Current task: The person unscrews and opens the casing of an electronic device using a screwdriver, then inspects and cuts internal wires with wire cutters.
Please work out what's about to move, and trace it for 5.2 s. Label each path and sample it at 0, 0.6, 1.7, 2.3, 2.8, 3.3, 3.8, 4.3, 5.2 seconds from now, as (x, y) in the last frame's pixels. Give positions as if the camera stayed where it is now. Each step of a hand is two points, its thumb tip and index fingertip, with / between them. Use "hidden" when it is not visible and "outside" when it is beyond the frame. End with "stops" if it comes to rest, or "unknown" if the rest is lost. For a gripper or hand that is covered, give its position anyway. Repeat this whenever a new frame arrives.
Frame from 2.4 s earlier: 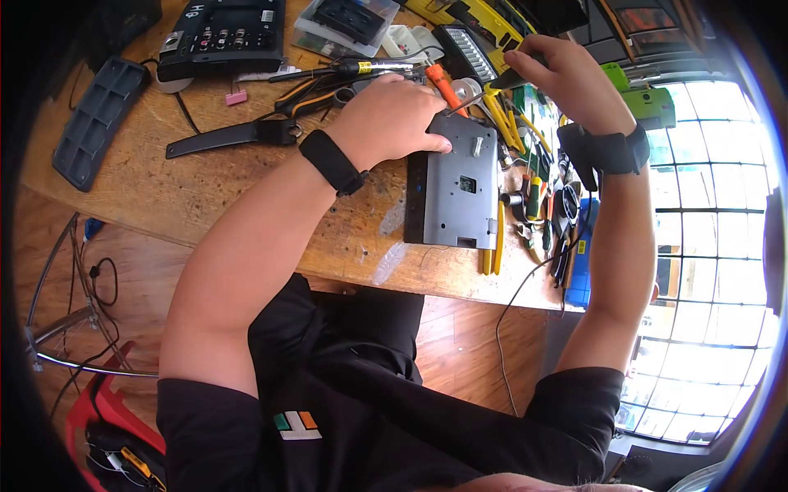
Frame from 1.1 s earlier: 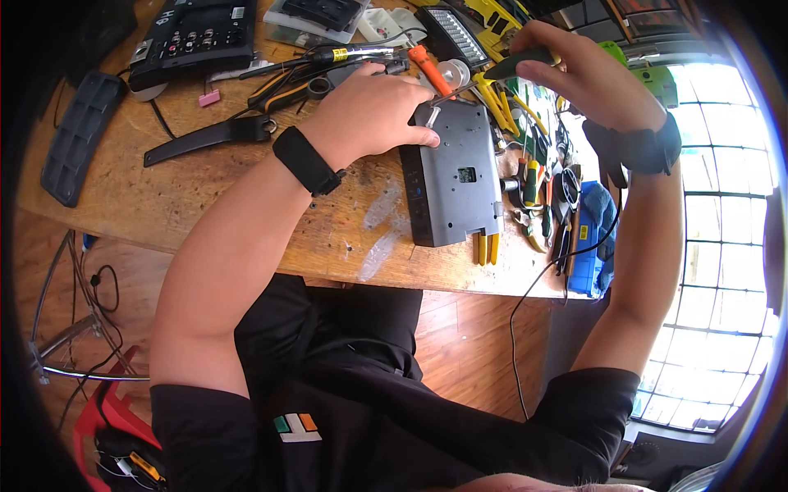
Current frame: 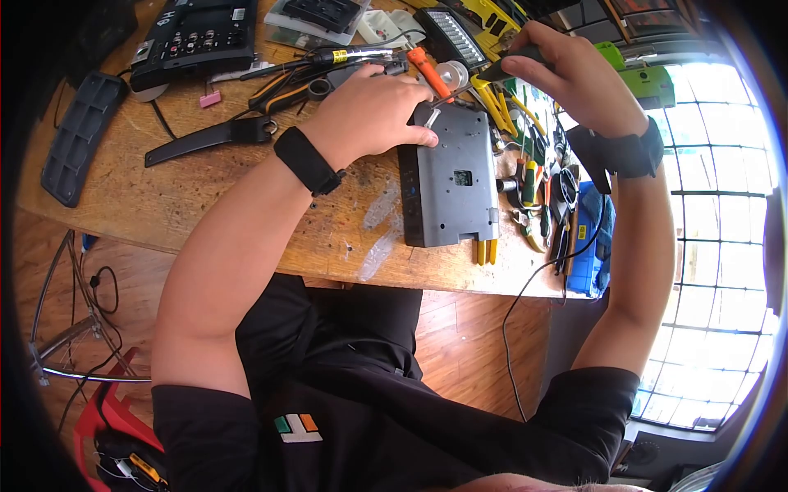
left hand: (431, 142)/(423, 98) (433, 146)/(425, 98) (436, 154)/(426, 101) stops
right hand: (508, 63)/(516, 57) (508, 59)/(524, 58) (498, 46)/(510, 50) (499, 57)/(506, 54) (506, 60)/(511, 59) (513, 58)/(508, 49) (516, 56)/(509, 35) (518, 60)/(510, 38) (519, 72)/(531, 59)

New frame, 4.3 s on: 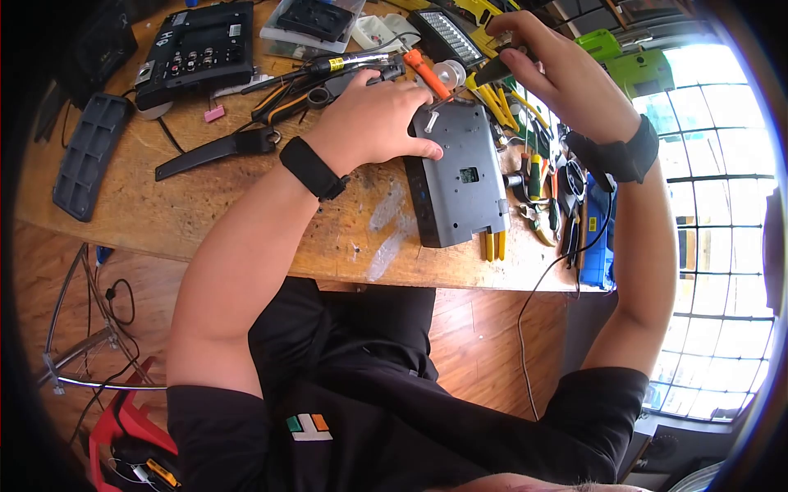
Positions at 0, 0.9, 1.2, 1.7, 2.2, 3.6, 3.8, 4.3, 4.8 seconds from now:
green and yellow screwdriver: (473, 81) (479, 83) (476, 84) (488, 80) (572, 84) (526, 145) (527, 146) (534, 142) (515, 143)
small translucent plastic spacer: (432, 121) (432, 121) (432, 121) (432, 121) (435, 117) (464, 106) (464, 110) (463, 104) (459, 103)
left hand: (437, 156)/(424, 103) (437, 156)/(423, 103) (438, 156)/(423, 103) (436, 154)/(421, 102) (440, 135)/(422, 96) (453, 111)/(442, 102) (453, 114)/(447, 101) (451, 108)/(453, 98) (450, 105)/(455, 97)
right hand: (507, 54)/(498, 33) (510, 66)/(521, 52) (503, 76)/(512, 47) (495, 70)/(523, 54) (606, 96)/(597, 104) (562, 155)/(545, 155) (566, 157)/(548, 157) (569, 160)/(553, 150) (548, 158)/(541, 150)

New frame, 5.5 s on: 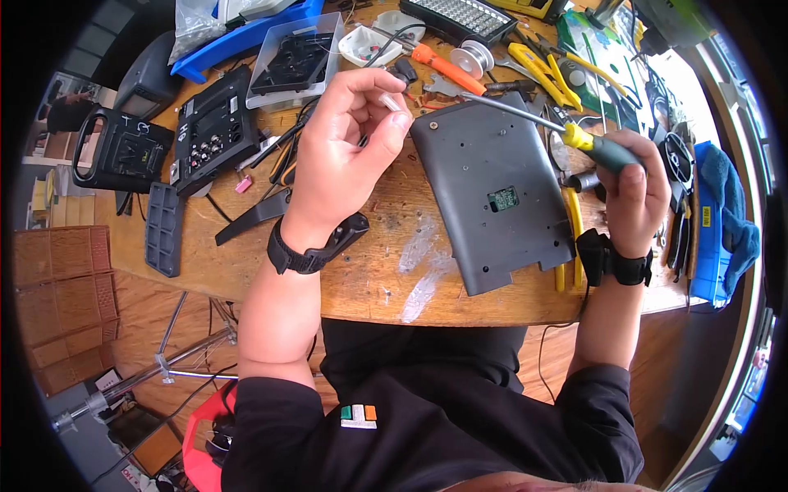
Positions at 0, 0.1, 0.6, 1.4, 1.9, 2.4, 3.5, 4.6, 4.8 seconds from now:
green and yellow screwdriver: (577, 138) (571, 143) (555, 146) (549, 149) (535, 147) (537, 148) (539, 161) stops
small translucent plastic spacer: (390, 102) (403, 108) (423, 121) (416, 125) (422, 124) (430, 126) (441, 155) stops
left hand: (407, 118)/(399, 96) (410, 118)/(403, 93) (405, 128)/(401, 103) (413, 134)/(414, 106) (410, 130)/(416, 109) (424, 137)/(437, 113) (432, 160)/(442, 152) (434, 157)/(439, 146) (436, 158)/(440, 146)
right hand: (628, 163)/(604, 137) (627, 162)/(604, 137) (609, 160)/(594, 138) (599, 167)/(588, 139) (566, 179)/(577, 141) (570, 173)/(580, 139) (578, 173)/(576, 152) (583, 172)/(584, 138) (584, 171)/(580, 136)

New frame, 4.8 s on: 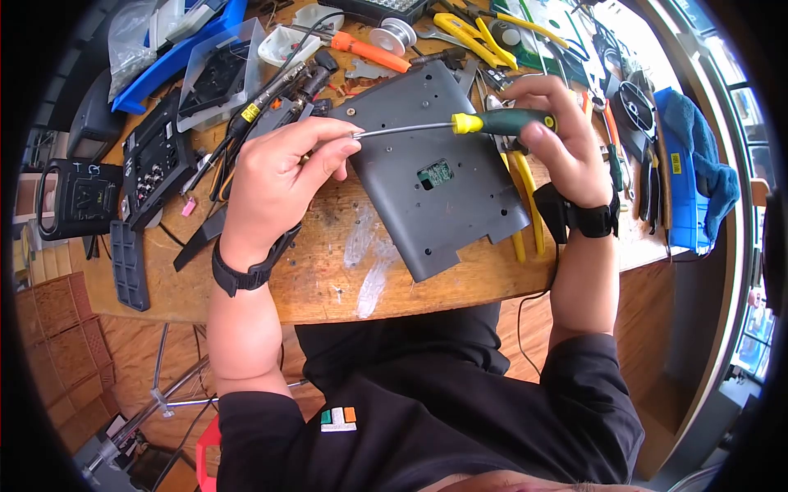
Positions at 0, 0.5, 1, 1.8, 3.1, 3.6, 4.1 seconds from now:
green and yellow screwdriver: (467, 124) (467, 124) (463, 120) (463, 119) (514, 140) (524, 127) (593, 128)
small translucent plastic spacer: (353, 135) (356, 133) (353, 130) (349, 127) (340, 125) (348, 137) (393, 187)
left hand: (350, 145)/(354, 132) (348, 143)/(354, 130) (349, 140)/(353, 128) (343, 136)/(349, 120) (347, 136)/(347, 122) (344, 147)/(346, 138) (380, 198)/(390, 188)
right hand: (518, 128)/(511, 93) (523, 132)/(512, 101) (524, 116)/(512, 109) (510, 124)/(508, 100) (577, 109)/(557, 95) (590, 115)/(570, 87) (671, 123)/(650, 96)

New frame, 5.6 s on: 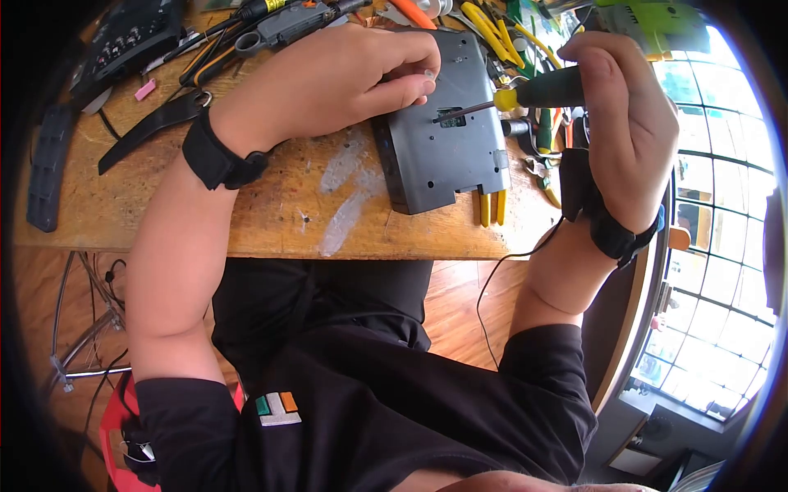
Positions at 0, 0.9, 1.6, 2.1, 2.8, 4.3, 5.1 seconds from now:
green and yellow screwdriver: (506, 100) (510, 98) (513, 103) (514, 103) (522, 115) (520, 104) (517, 102)
small translucent plastic spacer: (428, 75) (426, 76) (426, 76) (426, 76) (426, 76) (426, 76) (436, 112)
left hand: (418, 86)/(415, 76) (417, 86)/(409, 79) (419, 87)/(414, 79) (421, 87)/(417, 79) (418, 86)/(414, 80) (421, 87)/(414, 81) (418, 116)/(426, 112)
right hand: (584, 61)/(568, 44) (603, 76)/(584, 28) (600, 78)/(580, 32) (581, 86)/(578, 67) (607, 84)/(598, 80) (602, 69)/(592, 68) (589, 66)/(582, 64)

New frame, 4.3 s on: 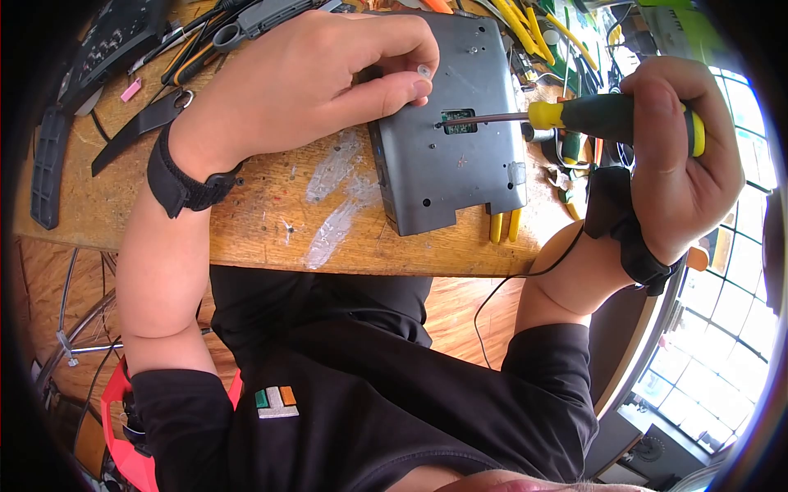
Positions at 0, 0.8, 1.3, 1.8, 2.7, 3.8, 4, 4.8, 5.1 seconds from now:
green and yellow screwdriver: (544, 116) (541, 112) (544, 125) (532, 135) (518, 128) (593, 137) (564, 132) (540, 125) (536, 125)
small translucent plastic spacer: (424, 71) (436, 118) (433, 108) (434, 105) (434, 103) (428, 122) (423, 118) (424, 119) (426, 128)
left hand: (416, 86)/(409, 77) (412, 122)/(423, 117) (411, 115)/(416, 105) (414, 115)/(417, 104) (409, 113)/(416, 103) (391, 129)/(409, 121) (386, 125)/(403, 117) (385, 126)/(405, 116) (383, 134)/(404, 127)
right hand: (657, 84)/(643, 80) (641, 77)/(631, 72) (655, 95)/(643, 89) (634, 99)/(632, 90) (661, 134)/(636, 43) (718, 163)/(703, 107) (688, 144)/(675, 89) (661, 117)/(644, 76) (650, 114)/(633, 73)

